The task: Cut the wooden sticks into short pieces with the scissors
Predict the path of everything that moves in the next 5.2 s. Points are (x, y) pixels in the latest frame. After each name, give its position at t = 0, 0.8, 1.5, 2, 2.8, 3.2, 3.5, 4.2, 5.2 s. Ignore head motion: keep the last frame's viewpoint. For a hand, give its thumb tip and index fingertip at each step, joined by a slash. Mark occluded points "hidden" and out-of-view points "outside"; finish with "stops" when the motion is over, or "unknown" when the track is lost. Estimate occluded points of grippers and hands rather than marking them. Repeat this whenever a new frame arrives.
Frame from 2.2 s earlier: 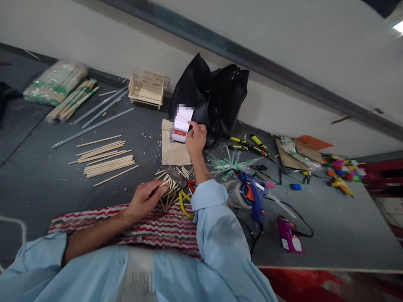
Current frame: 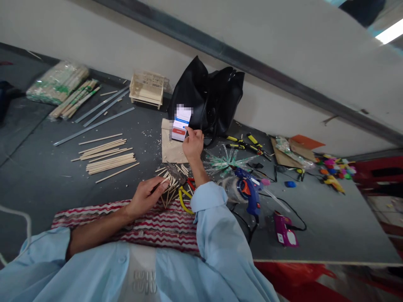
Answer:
small bunch of wooden sticks: (157, 185) (154, 175) (115, 161) (120, 159) (122, 160) (122, 163) (129, 160) (138, 149) (142, 154)
left hand: (167, 183)/(170, 185) (161, 176)/(164, 174) (120, 164)/(121, 162) (121, 160)/(120, 164) (124, 164)/(121, 166) (123, 170)/(125, 167) (130, 165)/(135, 162) (142, 146)/(145, 152) (148, 153)/(146, 161)
right hand: (190, 138)/(185, 127) (191, 180)/(193, 164) (187, 191)/(184, 173) (190, 192)/(187, 171) (185, 185)/(185, 169) (182, 187)/(182, 172) (179, 189)/(179, 172) (180, 186)/(182, 171) (176, 186)/(184, 174)

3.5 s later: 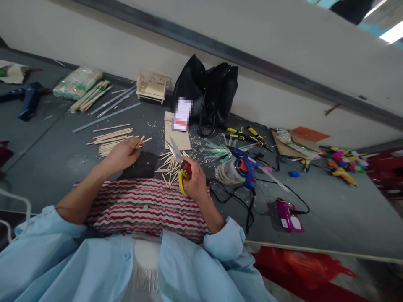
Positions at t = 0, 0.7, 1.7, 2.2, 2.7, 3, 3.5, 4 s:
scissors with yellow and red handles: (182, 164) (184, 161) (185, 161) (180, 155) (181, 159) (180, 163) (179, 164) (179, 166)
small bunch of wooden sticks: (137, 146) (145, 134) (149, 138) (150, 143) (155, 149) (157, 159) (156, 162) (156, 163)
left hand: (138, 150)/(142, 149) (149, 130)/(151, 138) (154, 135)/(152, 146) (155, 130)/(149, 146) (163, 144)/(153, 155) (167, 158)/(155, 167) (167, 163)/(153, 170) (165, 164)/(151, 171)
right hand: (182, 173)/(182, 158) (183, 170)/(185, 157) (179, 169)/(186, 158) (171, 158)/(177, 146) (179, 163)/(179, 151) (175, 167)/(176, 155) (173, 171)/(175, 157) (175, 171)/(173, 159)

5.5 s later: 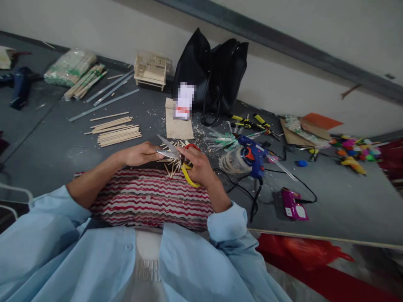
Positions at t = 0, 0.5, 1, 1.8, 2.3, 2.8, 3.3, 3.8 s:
scissors with yellow and red handles: (181, 158) (181, 156) (184, 159) (182, 158) (187, 152) (189, 148) stops
small bunch of wooden sticks: hidden (154, 154) (154, 156) (155, 154) (155, 147) (145, 134) (128, 113) (102, 112)
right hand: (183, 164)/(174, 147) (185, 161)/(176, 147) (180, 163)/(174, 148) (182, 163)/(175, 150) (182, 155)/(180, 144) (184, 152)/(184, 142) stops

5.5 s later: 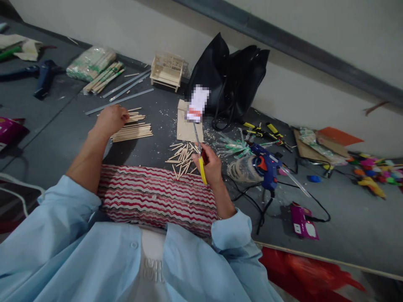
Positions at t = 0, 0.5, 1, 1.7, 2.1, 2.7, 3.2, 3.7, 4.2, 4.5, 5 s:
small bunch of wooden sticks: hidden hidden (130, 111) (129, 121) (129, 123) (143, 114) (160, 129) (160, 129) (160, 126) stops
left hand: (124, 118)/(127, 119) (128, 123)/(130, 125) (131, 118)/(136, 110) (129, 124)/(131, 124) (127, 125)/(130, 124) (149, 115)/(152, 115) (169, 123)/(168, 128) (170, 124)/(170, 128) (167, 119)/(165, 130) stops

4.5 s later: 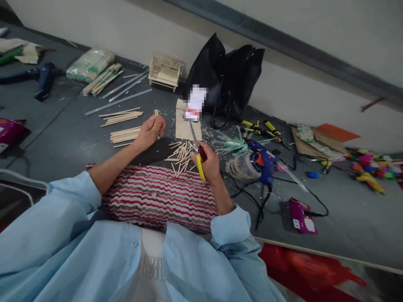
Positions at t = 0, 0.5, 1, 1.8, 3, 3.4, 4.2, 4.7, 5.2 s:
scissors with yellow and red handles: (197, 148) (198, 148) (195, 152) (191, 154) (189, 155) (192, 153) (195, 151) (199, 149) (199, 149)
small bunch of wooden sticks: (157, 124) (159, 124) (166, 137) (167, 142) (164, 146) (162, 141) (164, 148) (156, 129) (157, 126)
left hand: (164, 118)/(162, 128) (166, 118)/(163, 130) (179, 135)/(173, 140) (178, 140)/(174, 142) (178, 145)/(173, 149) (176, 139)/(166, 148) (177, 138)/(164, 150) (156, 111)/(158, 130) (163, 120)/(162, 130)
right hand: (190, 153)/(193, 142) (191, 152)/(194, 142) (185, 155)/(191, 141) (183, 157)/(189, 143) (188, 160)/(187, 144) (190, 155)/(189, 145) (187, 153)/(189, 144) (189, 151)/(195, 142) (189, 150)/(195, 141)

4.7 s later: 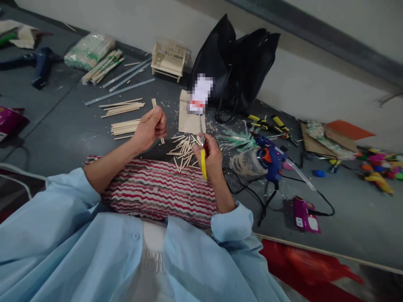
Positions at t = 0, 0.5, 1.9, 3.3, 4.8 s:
scissors with yellow and red handles: (203, 143) (203, 143) (192, 150) (192, 149) (190, 152)
small bunch of wooden sticks: (158, 121) (160, 118) (167, 139) (168, 137) (165, 141)
left hand: (159, 101)/(161, 123) (166, 111)/(164, 123) (183, 138)/(170, 147) (183, 136)/(171, 145) (179, 145)/(164, 151)
right hand: (192, 145)/(199, 136) (192, 144)/(199, 135) (183, 153)/(186, 140) (185, 151)/(188, 141) (182, 154)/(184, 142)

